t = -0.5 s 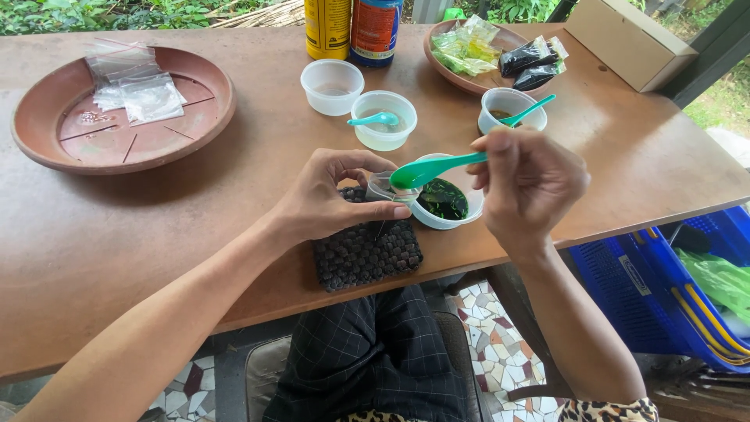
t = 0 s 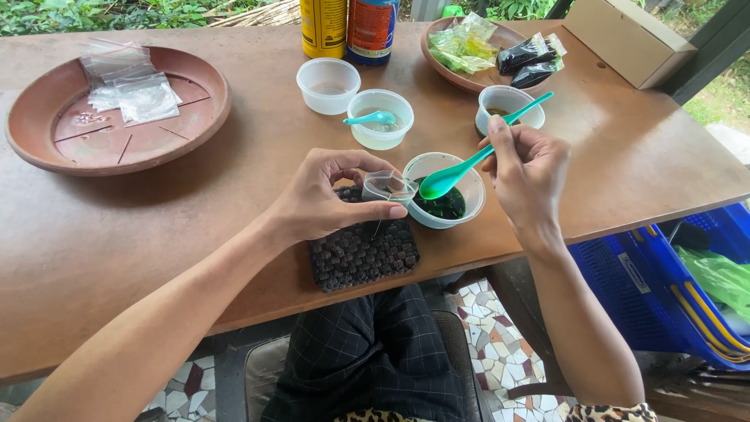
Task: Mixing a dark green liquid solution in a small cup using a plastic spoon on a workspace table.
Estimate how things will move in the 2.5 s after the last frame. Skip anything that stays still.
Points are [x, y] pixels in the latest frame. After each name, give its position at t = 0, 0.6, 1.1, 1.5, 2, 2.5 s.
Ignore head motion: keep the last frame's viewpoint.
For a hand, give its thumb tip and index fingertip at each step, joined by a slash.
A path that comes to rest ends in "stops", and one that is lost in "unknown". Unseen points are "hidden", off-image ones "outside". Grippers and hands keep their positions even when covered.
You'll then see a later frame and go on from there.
teal plastic spoon: [457, 172] [453, 177] [460, 174] [473, 157] [442, 152] [424, 167]
right hand: [494, 119]/[481, 148] [485, 126]/[473, 155] [490, 127]/[480, 150] [503, 111]/[494, 136] [479, 97]/[466, 129] [467, 134]/[460, 157]

